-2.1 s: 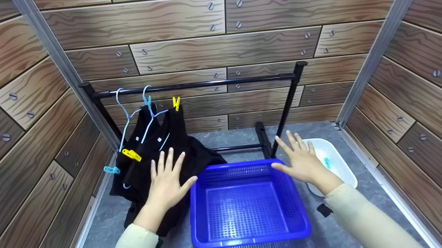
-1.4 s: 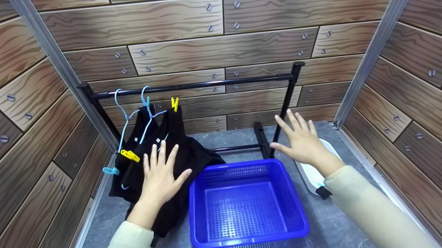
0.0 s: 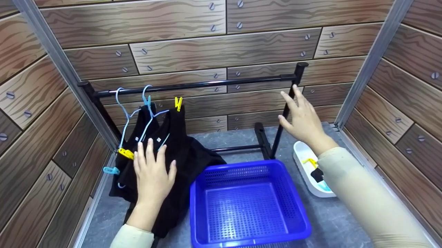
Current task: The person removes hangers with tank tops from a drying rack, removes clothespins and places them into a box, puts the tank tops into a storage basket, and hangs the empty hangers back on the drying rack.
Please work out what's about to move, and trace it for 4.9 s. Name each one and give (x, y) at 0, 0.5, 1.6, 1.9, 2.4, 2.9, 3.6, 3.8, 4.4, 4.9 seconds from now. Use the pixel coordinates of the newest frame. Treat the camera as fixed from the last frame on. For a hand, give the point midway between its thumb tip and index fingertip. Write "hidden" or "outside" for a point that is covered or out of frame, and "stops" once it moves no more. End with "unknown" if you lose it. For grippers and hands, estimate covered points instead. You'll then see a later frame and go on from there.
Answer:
black tank top: (176, 155) (176, 155) (176, 155) (176, 155) (176, 164) (177, 167) (176, 164) (176, 164) (182, 161) (188, 158)
light blue hanger: (153, 117) (153, 117) (153, 117) (153, 117) (154, 117) (155, 117) (153, 117) (154, 117) (164, 117) (171, 115)
yellow clothespin: (178, 103) (178, 103) (178, 103) (178, 103) (178, 102) (174, 102) (176, 102) (177, 102) (197, 102) (210, 94)
yellow clothespin: (126, 154) (126, 154) (126, 154) (126, 154) (134, 155) (139, 156) (134, 155) (134, 155) (139, 155) (141, 155)
left hand: (178, 157) (164, 163) (151, 168) (148, 167) (147, 165) (151, 165) (147, 166) (147, 166) (150, 167) (151, 169)
right hand: (285, 109) (290, 100) (282, 93) (281, 92) (277, 92) (273, 91) (269, 86) stops

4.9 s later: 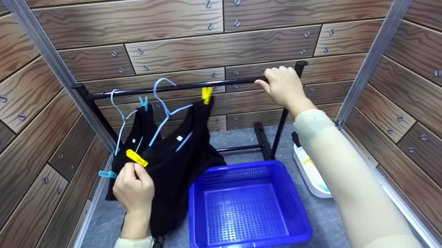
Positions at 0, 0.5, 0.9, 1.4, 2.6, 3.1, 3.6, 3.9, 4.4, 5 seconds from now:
black tank top: (177, 169) (182, 171) (193, 174) (204, 176) (229, 196) (229, 195) (233, 194) stops
light blue hanger: (168, 116) (183, 121) (192, 126) (196, 128) (232, 163) (229, 164) (233, 170) stops
yellow clothespin: (207, 95) (231, 101) (253, 104) (262, 102) (282, 165) (278, 168) (282, 176) stops
yellow clothespin: (137, 158) (144, 161) (151, 163) (162, 164) (194, 186) (194, 187) (198, 188) stops
left hand: (147, 172) (153, 176) (159, 176) (172, 177) (199, 196) (199, 197) (202, 198) stops

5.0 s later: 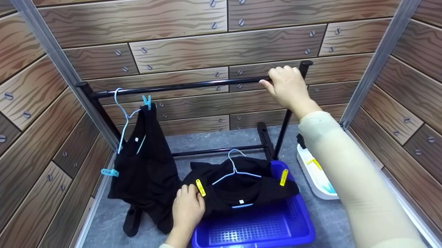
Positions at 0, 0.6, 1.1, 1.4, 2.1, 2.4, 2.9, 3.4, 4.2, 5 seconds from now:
right hand: (272, 87) (269, 83) (280, 85) (284, 89) (287, 109) (288, 120) (291, 136) (293, 152) (292, 172) (290, 181)

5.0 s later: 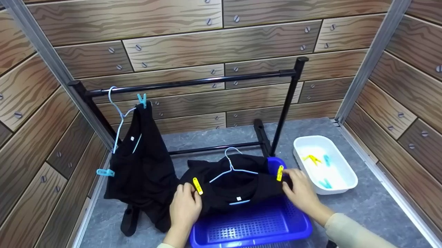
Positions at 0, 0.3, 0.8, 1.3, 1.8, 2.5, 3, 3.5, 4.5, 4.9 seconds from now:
light blue hanger: (232, 169) (232, 169) (236, 163) (239, 160) stops
yellow clothespin: (280, 173) (280, 173) (283, 170) (285, 168) (284, 166) (281, 165) (283, 164) (284, 164) (289, 161) (295, 160)
yellow clothespin: (198, 186) (198, 186) (199, 181) (201, 178) stops
right hand: (287, 178) (288, 178) (290, 178) (290, 177) (290, 167) (287, 160) (290, 160) (291, 159) (298, 157) (305, 157)

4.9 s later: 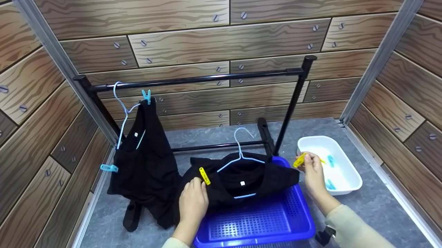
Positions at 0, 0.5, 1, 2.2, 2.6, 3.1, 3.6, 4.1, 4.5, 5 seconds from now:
yellow clothespin: (299, 161) (314, 162) (325, 167) (325, 167) (322, 167) (319, 169) (318, 171) (318, 173) (317, 175) hidden
right hand: (309, 157) (323, 158) (333, 160) (323, 168) (322, 170) (319, 173) stops

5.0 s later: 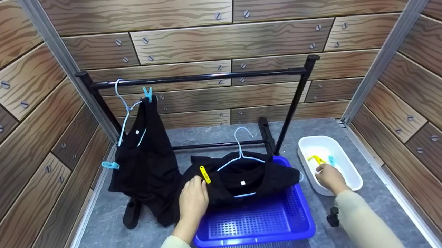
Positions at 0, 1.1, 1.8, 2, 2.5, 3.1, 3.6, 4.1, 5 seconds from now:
right hand: (320, 175) (318, 166) (308, 161) (304, 160) (295, 159) (282, 158) (271, 158) (257, 158) (230, 164)

